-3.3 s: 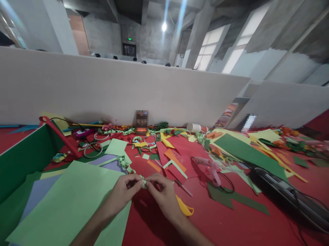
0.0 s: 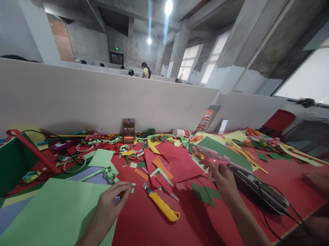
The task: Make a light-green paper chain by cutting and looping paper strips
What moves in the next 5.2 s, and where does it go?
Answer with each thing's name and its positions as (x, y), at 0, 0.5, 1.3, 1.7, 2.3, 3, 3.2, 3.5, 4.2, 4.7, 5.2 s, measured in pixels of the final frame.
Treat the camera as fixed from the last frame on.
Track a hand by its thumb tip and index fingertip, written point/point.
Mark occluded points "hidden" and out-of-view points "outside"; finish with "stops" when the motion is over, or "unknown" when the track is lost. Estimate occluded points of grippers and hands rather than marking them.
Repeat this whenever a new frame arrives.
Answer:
pink hot glue gun: (212, 156) (163, 171) (156, 179) (156, 180) (157, 180) (156, 180) (157, 179) (159, 177) (192, 171) stops
left hand: (129, 189)/(132, 190) (126, 187)/(131, 188) (127, 188)/(132, 189) (127, 188)/(131, 189) (127, 187)/(131, 189) (126, 187)/(131, 188) (126, 187)/(131, 188) (126, 187)/(130, 188) (126, 185)/(128, 187) (126, 183)/(128, 183) (126, 182)/(128, 179)
right hand: (207, 160)/(204, 167) (161, 176)/(162, 187) (154, 185)/(157, 196) (155, 185)/(157, 194) (156, 186)/(160, 196) (156, 185)/(162, 196) (156, 184)/(163, 196) (158, 181)/(162, 192) (195, 183)/(197, 178) (130, 185)/(128, 185) (132, 184)/(132, 189)

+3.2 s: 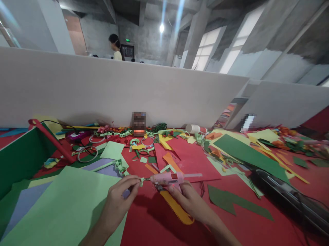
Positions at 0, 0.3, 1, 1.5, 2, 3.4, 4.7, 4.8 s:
light-green paper chain: (125, 173) (124, 173) (124, 173) (123, 173) (130, 179) (136, 191) (134, 200) (134, 200)
pink hot glue gun: (170, 179) (173, 177) (211, 173) stops
left hand: (137, 183)/(141, 185) (137, 183)/(140, 185) (137, 181)/(138, 183) (136, 179)/(138, 179) (137, 178)/(139, 175) (138, 190)/(139, 189) (137, 196)/(142, 198) (137, 196)/(142, 198)
right hand: (169, 184)/(176, 197) (171, 181)/(175, 192) (213, 186)/(215, 181) (140, 181)/(138, 181) (143, 181)/(143, 186) (143, 189)/(144, 192) (138, 198)/(139, 199) (139, 198)/(139, 199)

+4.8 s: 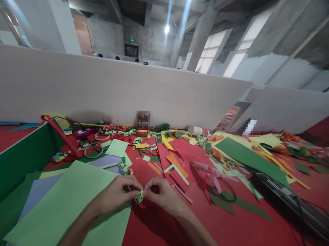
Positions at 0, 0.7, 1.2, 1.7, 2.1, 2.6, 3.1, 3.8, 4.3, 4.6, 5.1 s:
light-green paper chain: (138, 195) (139, 191) (139, 184) (139, 184) (138, 180) (138, 180) (138, 179) (138, 178) (138, 178) (138, 176) (136, 175)
translucent glue stick: (182, 193) (182, 193) (171, 177) (162, 164) (142, 178) (142, 180) (143, 179) (142, 179) (143, 178) (144, 177) (143, 179)
left hand: (141, 192)/(145, 193) (141, 185)/(142, 185) (138, 178)/(139, 177) (140, 177)/(140, 177) (140, 178)/(139, 178) (141, 178)/(139, 179) (141, 178)/(138, 180) (139, 177)/(141, 177) (140, 176)/(140, 178) (140, 175)/(140, 179) (136, 171)/(137, 173)
right hand: (143, 193)/(143, 195) (156, 174)/(155, 178) (166, 173)/(164, 176) (165, 168)/(163, 169) (148, 186)/(141, 176) (146, 186)/(140, 177) (147, 186)/(139, 176) (148, 185)/(140, 175) (149, 184)/(141, 174) (149, 181)/(144, 173) (149, 182)/(146, 182)

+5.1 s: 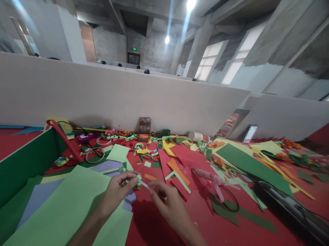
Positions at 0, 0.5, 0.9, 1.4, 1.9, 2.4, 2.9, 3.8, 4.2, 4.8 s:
light-green paper chain: (137, 182) (140, 184) (140, 185) (142, 188) (142, 186) (144, 184) (144, 184) (143, 184) (141, 185) (137, 187)
translucent glue stick: (145, 186) (148, 185) (150, 187) (151, 188) (150, 189) (150, 189) (151, 189) (151, 188) (150, 185) (151, 180)
left hand: (138, 177)/(138, 180) (140, 181)/(141, 177) (141, 180)/(141, 181) (143, 184)/(143, 186) (143, 183)/(144, 183) (143, 184)/(144, 183) (142, 184)/(145, 184) (145, 191)/(144, 183) (141, 182)/(141, 181) (140, 183)/(141, 182)
right hand: (150, 189)/(147, 189) (152, 189)/(149, 188) (153, 187)/(149, 189) (153, 187)/(150, 191) (152, 189)/(148, 191) (153, 188)/(148, 191) (153, 187)/(150, 190) (153, 189)/(149, 190) (156, 188)/(152, 190) (158, 184)/(153, 185)

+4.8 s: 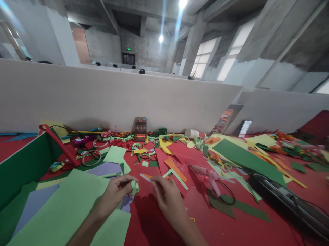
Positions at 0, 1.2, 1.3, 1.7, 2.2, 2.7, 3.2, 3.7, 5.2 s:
light-green paper chain: (134, 187) (136, 192) (136, 191) (135, 191) (135, 185) (138, 188) (138, 177) (123, 175) (126, 169)
translucent glue stick: (148, 179) (142, 189) (142, 189) (141, 188) (170, 170) (187, 187) stops
left hand: (136, 183)/(138, 182) (138, 188)/(138, 190) (138, 189)/(138, 190) (138, 188)/(138, 189) (136, 180)/(136, 178) (137, 182)/(139, 182) (116, 171)/(119, 171) (105, 160)/(107, 158) (101, 161)/(104, 159)
right hand: (154, 182)/(150, 184) (148, 190)/(140, 188) (147, 190)/(140, 189) (147, 190)/(140, 189) (175, 172)/(169, 170) (139, 191)/(135, 185) (161, 179)/(160, 181) (162, 171)/(160, 172) (152, 179)/(152, 179)

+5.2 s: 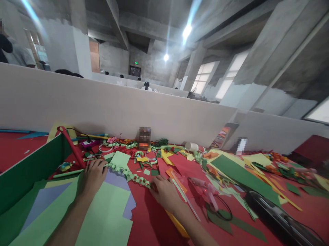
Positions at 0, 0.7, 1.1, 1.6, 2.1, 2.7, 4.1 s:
yellow utility knife: (176, 222) (176, 222) (167, 207) (183, 205) (172, 211) (155, 208) (158, 212)
large light-green paper sheet: (80, 214) (80, 214) (82, 213) (109, 221) (130, 222) (126, 220) (126, 220)
left hand: (105, 166)/(108, 164) (105, 165)/(107, 163) (114, 205)/(122, 189) (132, 192)/(134, 192) (145, 191)/(149, 184) (146, 205)/(153, 188) (146, 205)/(153, 194)
right hand: (154, 187)/(153, 188) (157, 185)/(153, 186) (170, 214)/(166, 201) (183, 213)/(178, 201) (175, 224)/(165, 203) (168, 231)/(154, 204) (167, 232)/(154, 206)

